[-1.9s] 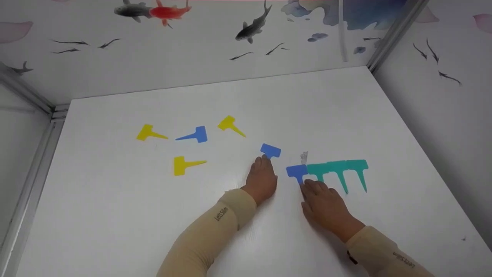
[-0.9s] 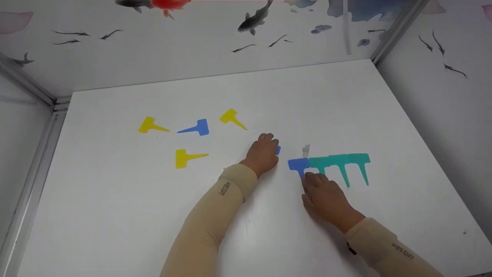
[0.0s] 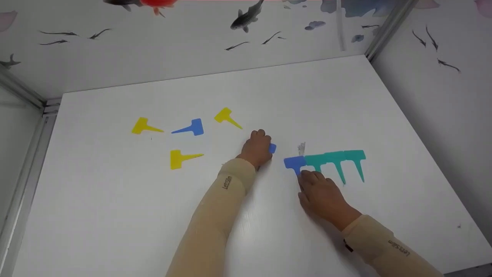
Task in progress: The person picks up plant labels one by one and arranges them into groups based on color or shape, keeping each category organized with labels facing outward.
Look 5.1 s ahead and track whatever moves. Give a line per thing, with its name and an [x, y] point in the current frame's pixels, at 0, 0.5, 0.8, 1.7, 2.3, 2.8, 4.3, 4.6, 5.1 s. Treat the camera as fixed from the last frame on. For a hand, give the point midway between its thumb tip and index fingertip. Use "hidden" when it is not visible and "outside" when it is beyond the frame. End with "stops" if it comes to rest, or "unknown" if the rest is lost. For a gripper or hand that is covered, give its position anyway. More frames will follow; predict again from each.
blue T-shaped plant label: [264, 149] [265, 151] [264, 152] [261, 161] [265, 166] [269, 168] [274, 168] stops
left hand: [272, 148] [270, 148] [269, 148] [267, 157] [270, 162] [274, 163] [279, 163] [279, 163] [274, 160]

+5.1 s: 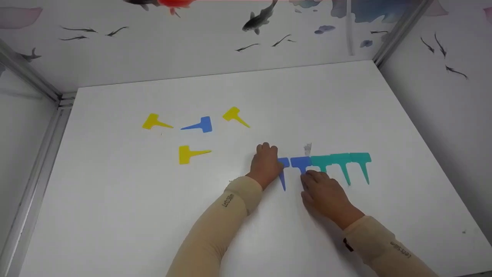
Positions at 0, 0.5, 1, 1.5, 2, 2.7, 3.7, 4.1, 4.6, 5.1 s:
blue T-shaped plant label: [202, 125] [202, 125] [202, 125] [202, 125] [201, 125] [201, 125] [217, 134] [224, 135] [227, 136] [228, 137]
left hand: [280, 159] [256, 147] [220, 135] [204, 130] [202, 128] [204, 129] [216, 134] [222, 137] [233, 134] [234, 135]
right hand: [304, 184] [297, 185] [293, 187] [289, 188] stops

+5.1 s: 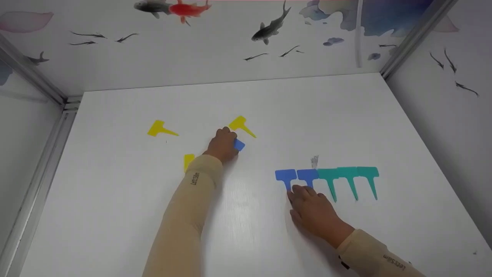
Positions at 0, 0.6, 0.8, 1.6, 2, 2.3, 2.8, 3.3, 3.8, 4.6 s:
blue T-shaped plant label: [234, 146] [233, 153] [233, 157] [240, 168] [242, 172] [243, 177] [250, 180] [255, 180] [260, 181] [265, 180]
left hand: [240, 144] [240, 151] [240, 153] [249, 164] [250, 169] [252, 172] [257, 176] [262, 176] [268, 177] [272, 176]

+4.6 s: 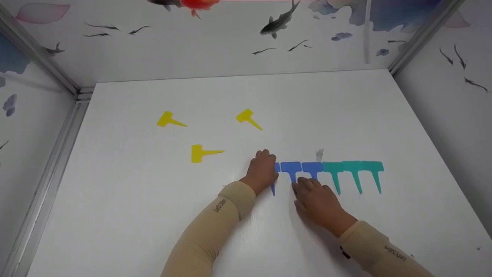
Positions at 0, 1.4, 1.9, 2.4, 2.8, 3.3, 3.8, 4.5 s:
left hand: [277, 167] [269, 155] [257, 138] [254, 129] [258, 126] [257, 126] [257, 128] [246, 140]
right hand: [297, 191] [289, 191] [281, 190] [279, 191] stops

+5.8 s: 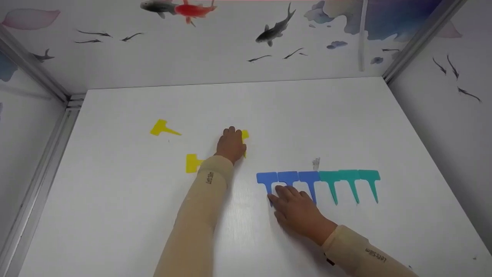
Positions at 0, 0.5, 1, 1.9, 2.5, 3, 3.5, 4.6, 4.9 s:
yellow T-shaped plant label: [241, 139] [238, 147] [238, 152] [240, 167] [241, 177] [242, 180] [245, 183] stops
left hand: [245, 141] [243, 144] [244, 149] [246, 164] [247, 173] [249, 176] stops

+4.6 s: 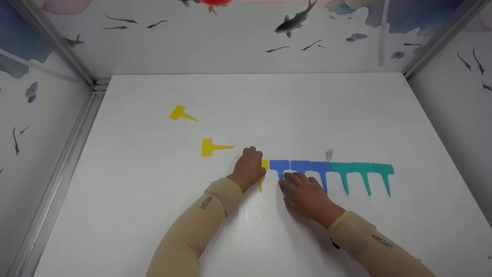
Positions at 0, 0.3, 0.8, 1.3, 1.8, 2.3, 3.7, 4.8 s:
yellow T-shaped plant label: [212, 147] [212, 147] [212, 147] [212, 147] [212, 147] [211, 147] [212, 154] [218, 157]
left hand: [265, 165] [265, 163] [259, 160] [247, 152] [223, 146] [221, 145] [221, 152] [226, 154]
right hand: [284, 190] [283, 189] [271, 192] [264, 192] stops

